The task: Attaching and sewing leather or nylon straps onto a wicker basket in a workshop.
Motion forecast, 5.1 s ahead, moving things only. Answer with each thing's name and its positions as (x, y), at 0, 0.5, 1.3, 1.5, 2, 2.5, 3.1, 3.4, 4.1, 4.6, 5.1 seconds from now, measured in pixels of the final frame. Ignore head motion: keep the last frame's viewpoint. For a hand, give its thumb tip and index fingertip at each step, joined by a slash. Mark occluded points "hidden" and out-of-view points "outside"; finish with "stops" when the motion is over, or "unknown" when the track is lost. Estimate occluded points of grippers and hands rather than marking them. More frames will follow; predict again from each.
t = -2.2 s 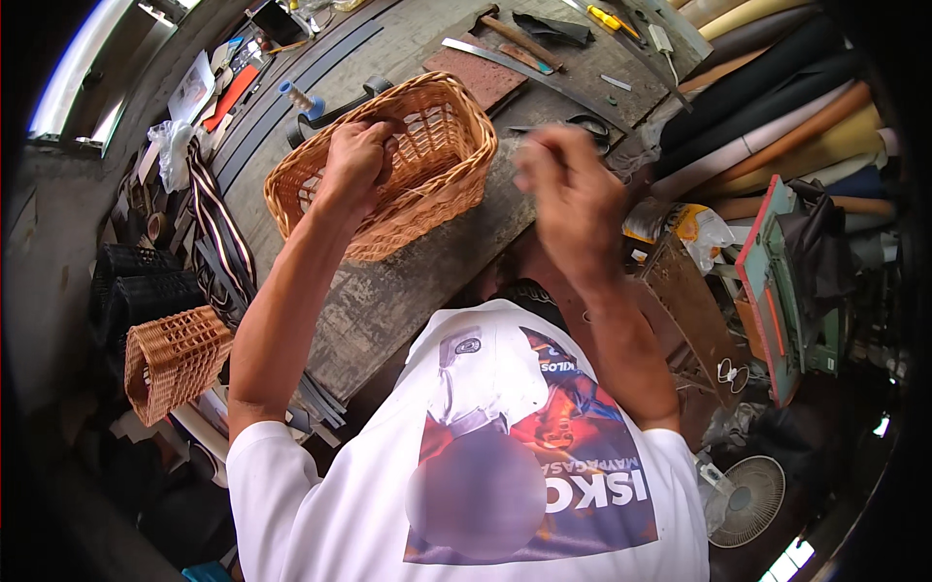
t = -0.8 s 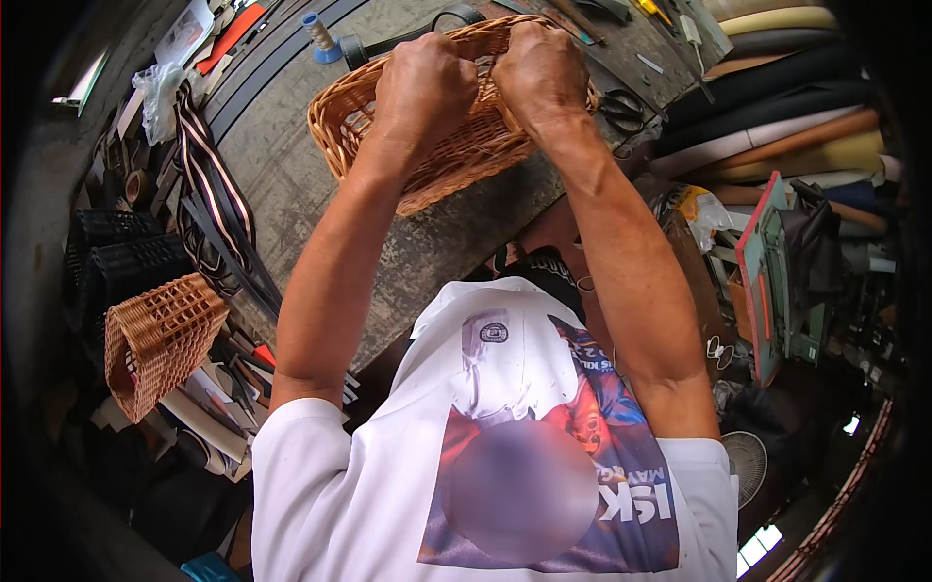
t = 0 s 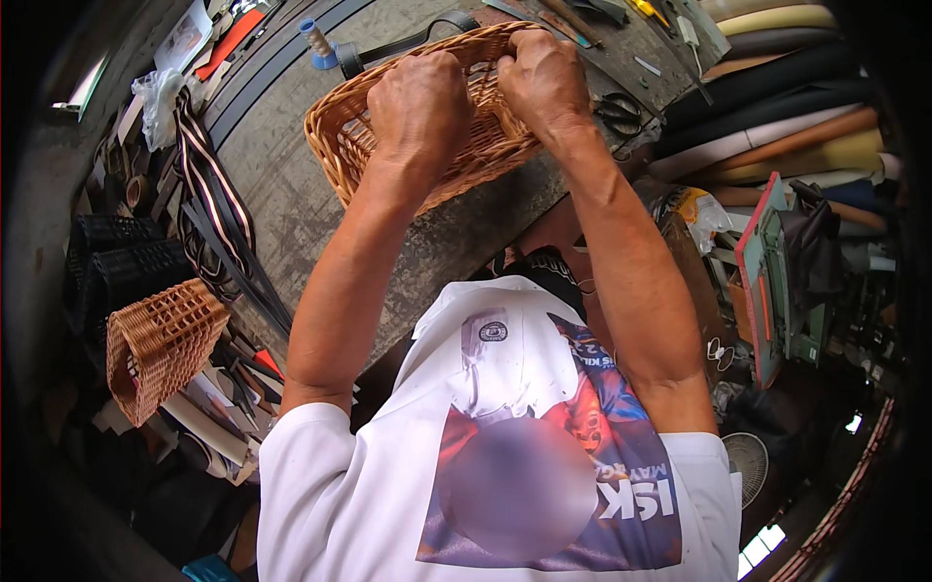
sewing needle with pale thread: hidden hidden hidden hidden hidden hidden (601, 124) (610, 169) (668, 357) (676, 380) (750, 380)
left hand: (455, 76)/(435, 86) (449, 80)/(433, 90) (438, 86)/(426, 92) (441, 82)/(425, 92) (432, 86)/(426, 91) (433, 85)/(425, 89) (438, 85)/(427, 97) (436, 86)/(423, 96) (436, 87)/(422, 99) (437, 92)/(421, 104) (452, 92)/(436, 103)
right hand: (509, 57)/(516, 50) (515, 61)/(516, 57) (486, 61)/(490, 51) (494, 57)/(503, 46) (452, 56)/(483, 51) (447, 57)/(487, 52) (623, 141)/(616, 103) (628, 177)/(626, 167) (673, 350)/(671, 351) (686, 374)/(685, 371) (755, 377)/(753, 376)

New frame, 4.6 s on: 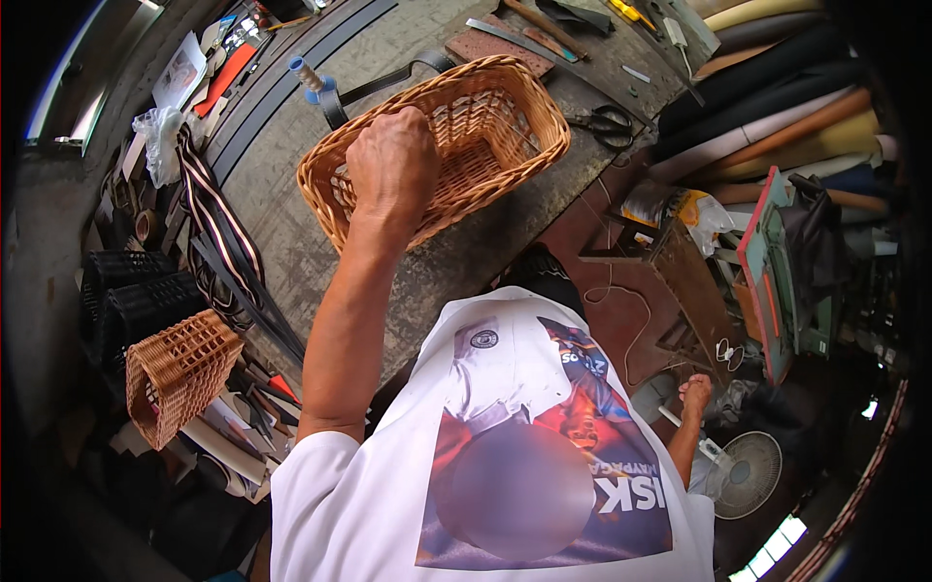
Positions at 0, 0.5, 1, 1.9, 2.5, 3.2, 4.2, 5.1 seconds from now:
sewing needle with pale thread: (683, 386) (758, 381) (542, 142) hidden hidden hidden (541, 270) (614, 329)
left hand: (423, 130)/(409, 141) (437, 129)/(423, 140) (436, 133)/(420, 146) (464, 81)/(468, 53) (457, 101)/(467, 73) (467, 99)/(463, 82) (462, 88)/(453, 76) (465, 82)/(474, 91)
right hand: (693, 379)/(692, 376) (763, 378)/(760, 377) (567, 160)/(556, 139) (461, 134)/(458, 133) (452, 149)/(452, 151) (484, 114)/(483, 113) (569, 287)/(551, 303) (621, 330)/(618, 331)

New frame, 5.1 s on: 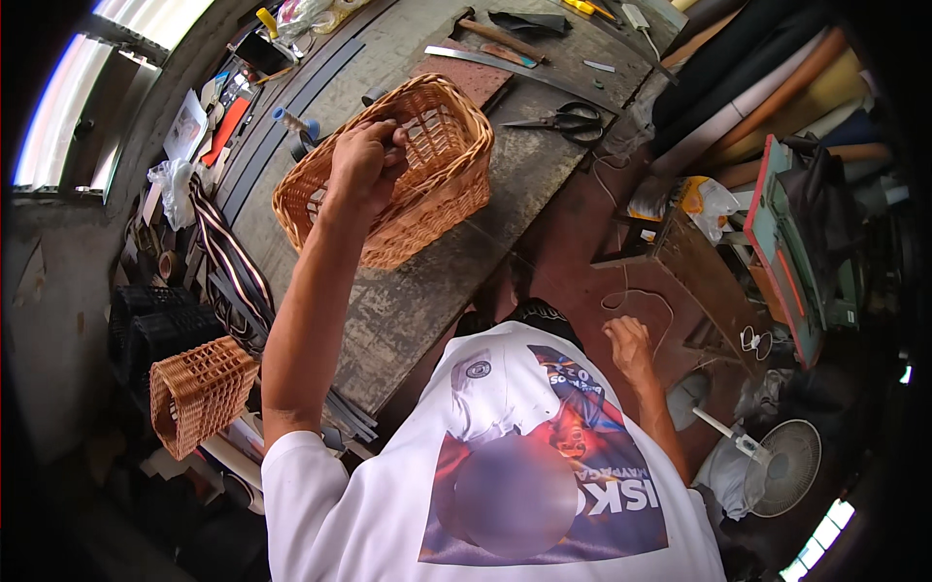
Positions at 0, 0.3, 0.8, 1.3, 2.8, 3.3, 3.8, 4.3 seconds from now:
sewing needle with pale thread: (606, 326) (639, 325) (727, 363) (654, 223) hidden hidden hidden hidden
left hand: (400, 109)/(411, 114) (399, 127)/(407, 132) (401, 127)/(416, 128) (404, 128)/(417, 130) (378, 134)/(388, 136) (380, 136)/(389, 138) (376, 137)/(382, 136) (372, 134)/(376, 130)
right hand: (613, 326)/(610, 328) (651, 328)/(647, 320) (734, 364)/(734, 361) (678, 225)/(665, 216) (435, 109)/(442, 103) (423, 100)/(430, 99) (425, 101)/(437, 94) (415, 94)/(425, 103)

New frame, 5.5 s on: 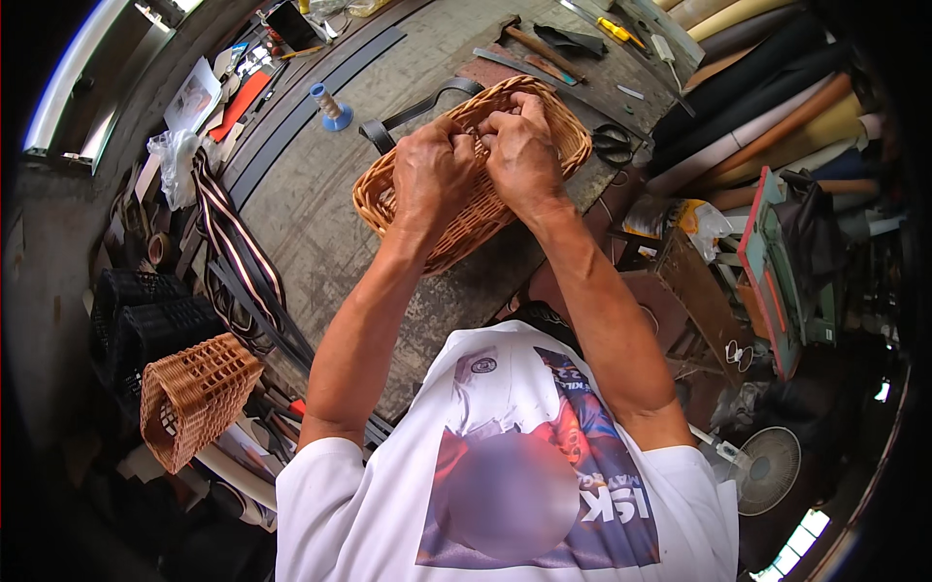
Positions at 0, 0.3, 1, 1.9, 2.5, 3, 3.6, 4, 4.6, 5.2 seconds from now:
sewing needle with pale thread: (479, 137) (542, 216) (638, 299) (579, 278) (608, 267) (601, 182) (549, 170) (658, 200) (686, 326) (692, 372)
left hand: (461, 133)/(460, 132) (457, 135)/(455, 134) (483, 139)/(498, 150) (492, 141)/(500, 154) (471, 140)/(482, 153) (464, 133)/(475, 146) (473, 132)/(486, 147) (472, 134)/(483, 147) (468, 122)/(478, 137) (469, 131)/(478, 143)
right hand: (485, 140)/(490, 130) (581, 213)/(570, 211) (653, 308)/(648, 303) (591, 291)/(603, 290) (618, 274)/(614, 267) (616, 187)/(611, 175) (566, 169)/(573, 156) (697, 213)/(680, 222) (695, 323)/(690, 329) (699, 367)/(696, 368)

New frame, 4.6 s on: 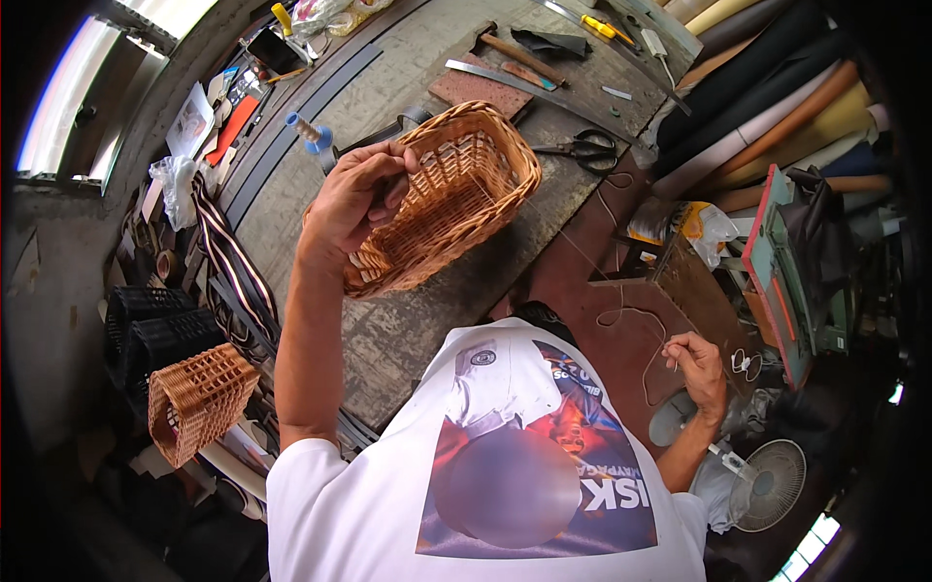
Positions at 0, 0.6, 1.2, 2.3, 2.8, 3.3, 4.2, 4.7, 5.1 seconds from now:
tan wicker basket with black strap handle: (425, 201) (425, 201) (425, 201) (426, 206) (427, 200) (425, 209) (428, 199) (427, 211) (365, 192)
sewing needle with pale thread: (666, 346) (685, 388) (573, 212) (418, 184) (430, 178) (451, 131) (762, 33) (672, 355) (604, 366)
left hand: (402, 153)/(413, 167) (408, 160)/(417, 171) (423, 179)/(435, 182) (435, 151)/(442, 121) (446, 145)/(445, 125) (443, 148)/(444, 125) (452, 138)/(438, 127) (455, 159)/(445, 135) (464, 136)/(480, 138)
right hand: (676, 344)/(671, 350) (692, 384)/(690, 384) (595, 217)/(584, 202) (430, 211)/(431, 209) (443, 206)/(443, 201) (469, 127)/(458, 139) (806, 58)/(777, 6) (680, 377)/(674, 356) (629, 369)/(614, 362)

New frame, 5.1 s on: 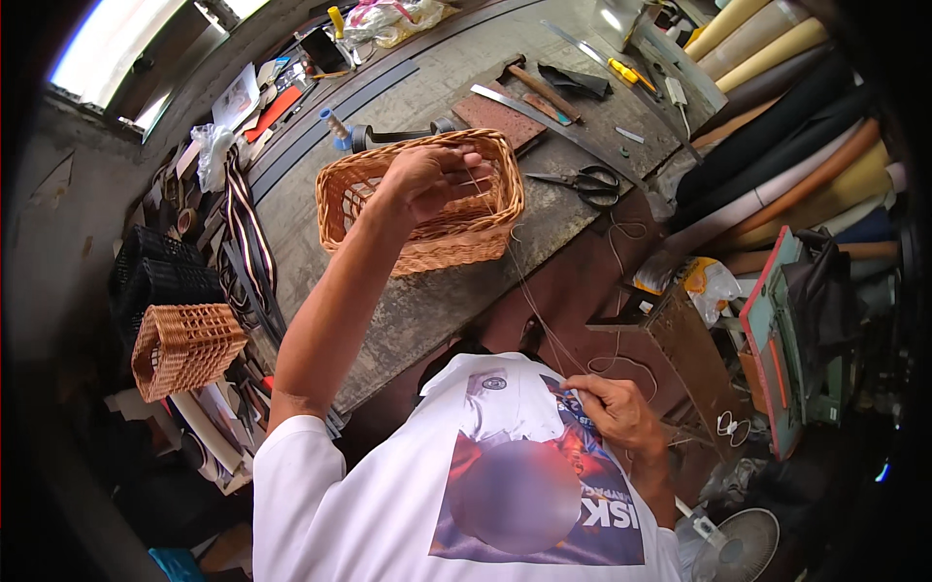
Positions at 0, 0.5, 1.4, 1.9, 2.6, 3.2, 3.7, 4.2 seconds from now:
large black scissors: (582, 183) (582, 183) (582, 183) (577, 189) (514, 132) (487, 127) (538, 131) (558, 177)
sewing needle with pale thread: (562, 384) (590, 351) (614, 226) (548, 198) (403, 153) (406, 143) (402, 147) (432, 136)
left hand: (461, 147)/(475, 152) (424, 144)/(426, 147) (394, 137)/(406, 140) (384, 151)/(382, 150) (403, 168)/(399, 173) (413, 165)/(409, 171) (413, 165)/(407, 170) (432, 144)/(432, 141)
right hand: (586, 391)/(573, 382) (608, 358)/(599, 354) (620, 245)/(616, 234) (603, 198)/(595, 179) (577, 128)/(554, 150) (520, 136)/(532, 141) (585, 153)/(580, 138) (575, 186)/(573, 165)

